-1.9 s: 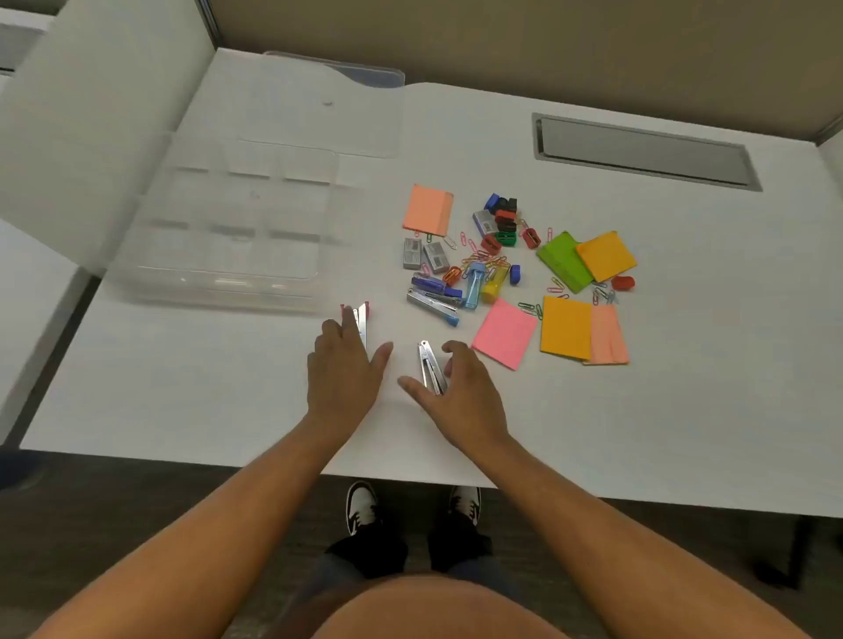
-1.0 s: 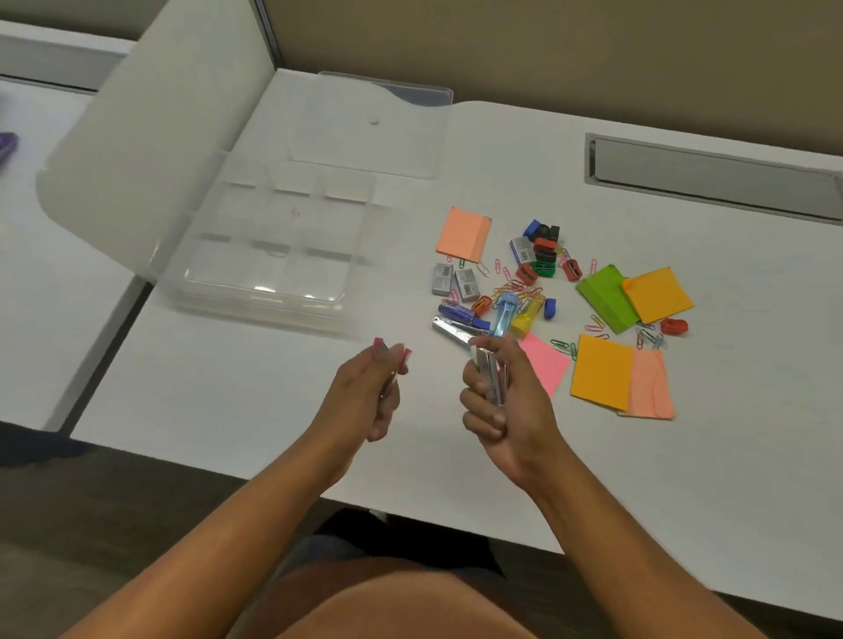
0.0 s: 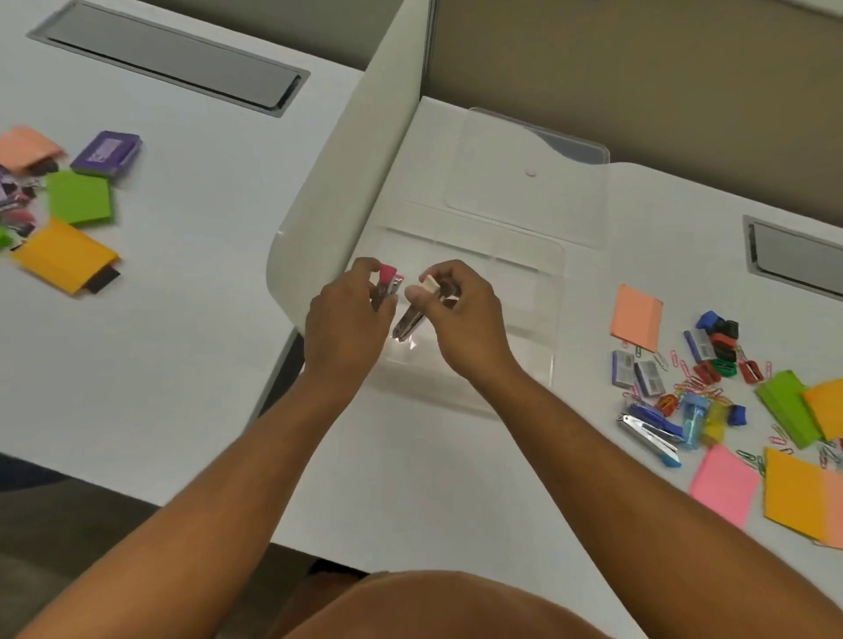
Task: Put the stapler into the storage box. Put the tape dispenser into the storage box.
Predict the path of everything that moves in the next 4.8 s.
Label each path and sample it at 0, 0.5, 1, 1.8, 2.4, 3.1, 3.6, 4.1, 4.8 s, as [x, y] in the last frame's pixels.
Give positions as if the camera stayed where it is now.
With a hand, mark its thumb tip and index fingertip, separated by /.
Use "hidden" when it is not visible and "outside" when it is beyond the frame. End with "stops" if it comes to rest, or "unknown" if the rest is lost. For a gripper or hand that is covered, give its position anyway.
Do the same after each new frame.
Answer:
pink-tipped metal stapler: [385, 285] [382, 300] [374, 298] [370, 316] stops
white-tipped metal stapler: [416, 310] [395, 329] [399, 347] [404, 331] stops
blue-tipped metal stapler: [651, 440] [651, 440] [651, 440] [644, 455] [590, 432] [390, 304] [400, 297] [386, 321] [386, 321]
blue and white staple box: [647, 414] [647, 414] [647, 414] [647, 414] [647, 414] [647, 414] [647, 414] [647, 412] [681, 413]
left hand: [396, 286]/[382, 263] [382, 314]/[373, 298] [376, 309]/[361, 281] [621, 463]/[633, 438] [625, 462]/[616, 447] [389, 311]/[381, 301] [434, 332]/[430, 310] [618, 479]/[631, 458] [672, 422]/[652, 398]
right hand: [412, 286]/[421, 281] [392, 311]/[390, 299] [390, 312]/[396, 299] [657, 473]/[658, 453] [618, 435]/[618, 414] [428, 353]/[440, 308] [484, 334]/[480, 310] [647, 419]/[657, 387] [674, 421]/[697, 401]

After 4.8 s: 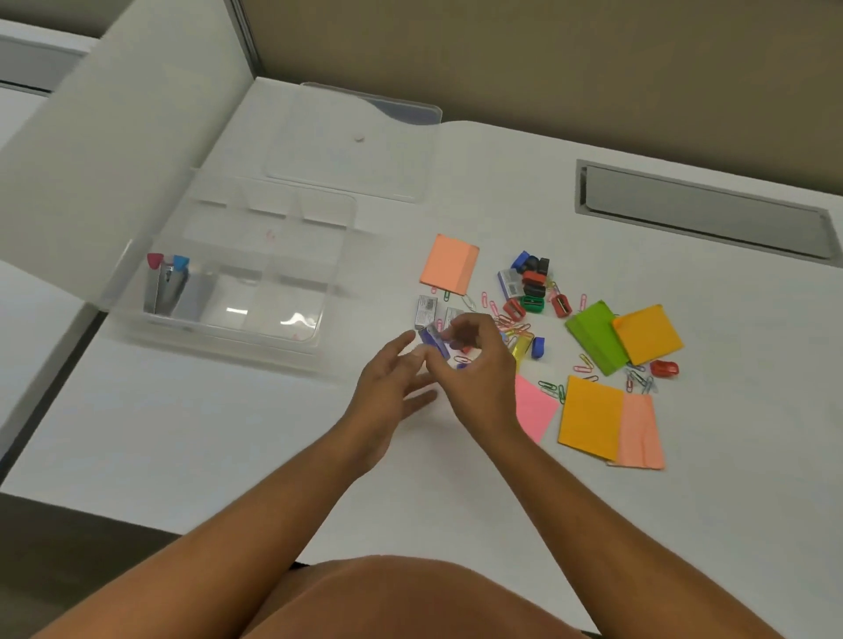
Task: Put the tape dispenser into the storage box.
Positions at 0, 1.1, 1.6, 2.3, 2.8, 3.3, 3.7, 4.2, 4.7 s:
blue and white staple box: [435, 341] [437, 345] [422, 353] [393, 352] [332, 343] [166, 235] [185, 210] [179, 209] hidden
blue and white staple box: [453, 320] [440, 343] [425, 355] [399, 353] [346, 344] [189, 240] hidden hidden hidden
blue and white staple box: [511, 283] [511, 283] [504, 280] [450, 284] [404, 287] [241, 232] [196, 180] [191, 212] hidden
blue and white staple box: [425, 311] [425, 311] [425, 311] [412, 304] [401, 299] [241, 241] [193, 187] hidden hidden
left hand: [422, 350]/[420, 332] [445, 340]/[445, 322] [433, 346]/[422, 328] [401, 347]/[394, 331] [339, 345]/[332, 320] [180, 243]/[162, 210] [181, 209]/[182, 199] [178, 206]/[166, 180] [299, 291]/[311, 276]
right hand: [426, 349]/[447, 327] [445, 364]/[449, 310] [495, 286]/[511, 271] [414, 299]/[424, 290] [396, 290]/[395, 279] [227, 233]/[226, 220] [183, 199]/[190, 183] [180, 204]/[198, 175] [312, 284]/[300, 273]

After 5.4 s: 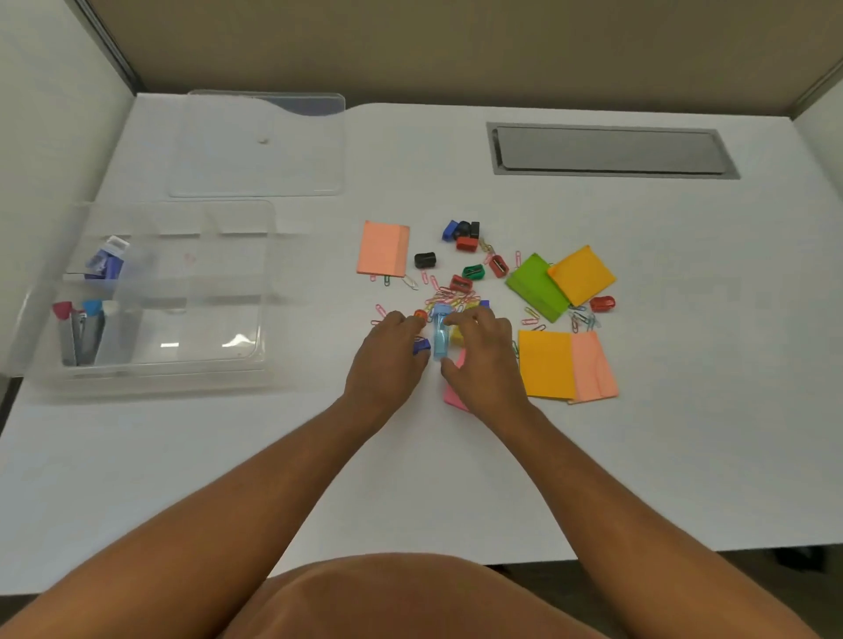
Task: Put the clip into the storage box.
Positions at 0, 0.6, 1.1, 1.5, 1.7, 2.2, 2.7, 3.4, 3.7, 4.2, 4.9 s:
blue pencil sharpener: [421, 345] [388, 344] [393, 336] [403, 327] [408, 333] [420, 342] [415, 342] [399, 346] [393, 343] [350, 365] [165, 280]
orange pencil sharpener: [420, 316] [416, 321] hidden hidden hidden [409, 341] [402, 333] [387, 325] [383, 320] [335, 338] [146, 298]
blue pencil sharpener: [485, 306] [485, 306] [485, 306] [484, 306] [484, 310] [427, 337] [421, 326] [407, 328] [404, 326] [359, 343] [220, 328]
red pencil sharpener: [461, 283] [461, 283] [461, 283] [461, 283] [461, 283] [461, 283] [458, 282] [465, 267] [446, 263] [433, 276] [219, 319]
green pencil sharpener: [473, 273] [473, 273] [473, 273] [473, 273] [473, 273] [473, 273] [465, 278] [454, 286] [449, 290] [454, 274] [461, 255]
left hand: [426, 346]/[420, 320] [401, 345]/[396, 334] [400, 300]/[416, 312] [402, 309]/[407, 302] [406, 315]/[421, 311] [427, 316]/[442, 321] [415, 313]/[426, 312] [412, 327]/[413, 316] [399, 324]/[405, 314] [352, 338]/[358, 328] [137, 280]/[143, 267]
right hand: [444, 361]/[449, 319] [410, 328]/[413, 302] [404, 321]/[400, 299] [486, 314]/[481, 292] [478, 322]/[478, 297] [421, 349]/[423, 323] [457, 276]/[451, 261] [466, 253]/[458, 251] [436, 269]/[432, 272] [423, 276]/[423, 274] [190, 289]/[186, 312]

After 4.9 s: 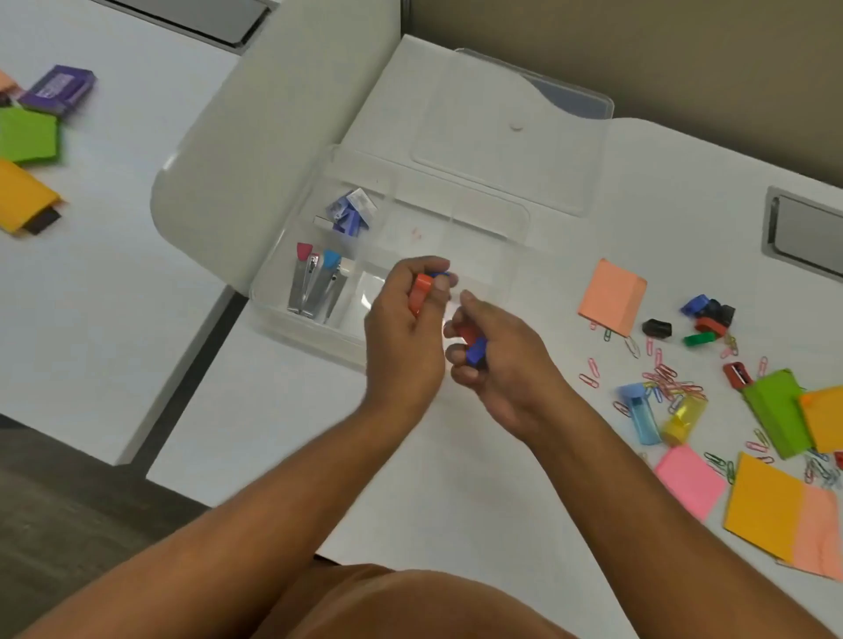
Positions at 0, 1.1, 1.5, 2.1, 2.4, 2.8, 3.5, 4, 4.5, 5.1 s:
blue pencil sharpener: [439, 278] [370, 287] stops
orange pencil sharpener: [420, 292] [384, 302] [384, 302] [384, 302] [384, 302] [384, 302] [384, 302] hidden hidden hidden
blue pencil sharpener: [477, 350] [426, 309] hidden hidden hidden hidden hidden hidden hidden hidden
red pencil sharpener: [469, 335] [399, 309] [399, 309] [399, 309] [399, 309] [399, 309] [399, 309] hidden hidden hidden
black pencil sharpener: [657, 328] [657, 328] [657, 328] [715, 325] [714, 346] [770, 373] [624, 384] [377, 315] [361, 316] [408, 340]
red pencil sharpener: [736, 375] [736, 375] [739, 375] [772, 430] [834, 455] [765, 446] [640, 430] [442, 327] [392, 311] hidden
red pencil sharpener: outside outside outside outside outside outside [673, 455] [426, 325] [395, 281] [420, 298]
left hand: [435, 281]/[444, 269] [586, 439]/[598, 423] [685, 407]/[697, 394] [724, 326]/[720, 309] [704, 350]/[714, 335] [773, 383]/[774, 365] [644, 391]/[633, 369] [405, 317]/[392, 296] [386, 321]/[369, 288] [606, 415]/[594, 407]
right hand: [462, 298]/[449, 319] [655, 389]/[652, 380] [760, 394]/[774, 375] [796, 418]/[799, 416] [832, 440]/[836, 438] outside [663, 426]/[640, 414] [410, 329]/[410, 314] [387, 299]/[381, 262] [606, 397]/[602, 383]

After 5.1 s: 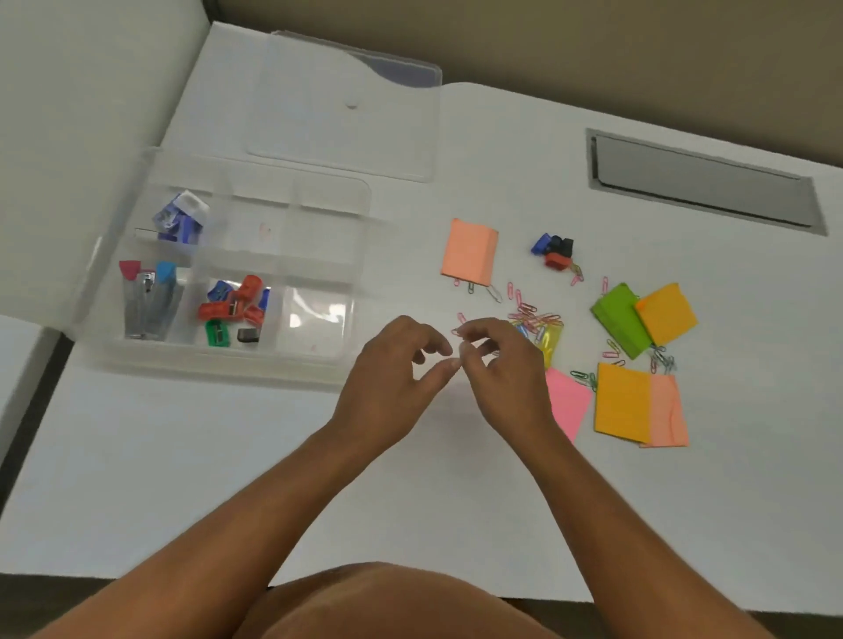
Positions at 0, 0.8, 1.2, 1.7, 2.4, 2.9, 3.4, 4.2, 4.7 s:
orange pencil sharpener: [557, 261] [566, 273] hidden hidden [511, 305] [500, 308] [499, 307] [253, 304] [177, 299]
black pencil sharpener: [566, 246] [566, 246] [566, 246] [564, 279] [522, 307] [512, 311] [512, 310] [268, 304] [192, 333]
black pencil sharpener: [555, 244] [555, 244] [555, 244] [555, 244] [555, 244] [560, 240] [542, 252] [381, 294] [222, 334]
blue pencil sharpener: [541, 244] [541, 244] [541, 244] [541, 244] [541, 244] [545, 244] [525, 242] [345, 299] [256, 273]
left hand: [459, 358]/[450, 354] [559, 296]/[551, 286] [546, 303]/[553, 305] [541, 298]/[531, 295] [533, 315]/[519, 298] [517, 316]/[514, 294] [518, 314]/[512, 293] [270, 306]/[255, 279] [188, 301]/[180, 274]
right hand: [466, 343]/[460, 331] [568, 276]/[573, 271] [576, 292]/[575, 268] [564, 298]/[583, 252] [547, 262]/[561, 225] [559, 246]/[553, 227] [542, 257]/[533, 253] [308, 303]/[319, 302] [175, 270]/[224, 272]

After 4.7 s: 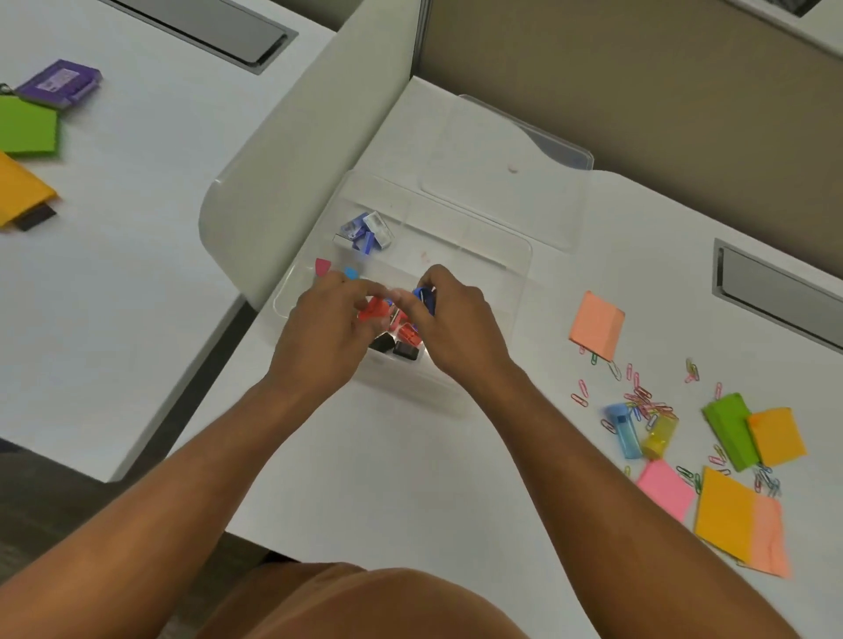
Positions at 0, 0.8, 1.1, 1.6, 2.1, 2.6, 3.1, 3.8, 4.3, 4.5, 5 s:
orange pencil sharpener: [374, 308] [419, 316] hidden hidden hidden hidden hidden hidden hidden hidden hidden
blue pencil sharpener: [425, 299] [421, 328] [393, 295] stops
light blue translucent tube: [623, 430] [623, 430] [623, 430] [618, 426] [606, 453] [589, 437] [493, 346] [422, 238] [416, 252] stops
yellow translucent tube: [660, 435] [660, 435] [660, 435] [660, 435] [664, 438] [668, 430] [536, 361] [441, 250] [435, 265] stops
left hand: [391, 314]/[387, 289] [414, 327]/[424, 304] [517, 403]/[529, 394] [617, 459]/[618, 440] [633, 430]/[625, 424] [627, 444]/[612, 407] [516, 374]/[504, 313] [429, 262]/[423, 219] [501, 319]/[516, 289] [570, 436]/[585, 419] [649, 532]/[648, 490]
right hand: [395, 287]/[420, 295] [411, 340]/[409, 321] [524, 399]/[521, 385] [625, 438]/[646, 413] [698, 451]/[685, 422] [669, 446]/[675, 422] [524, 382]/[553, 332] [422, 272]/[446, 223] [497, 339]/[502, 319] [576, 436]/[580, 416] [634, 512]/[675, 449]

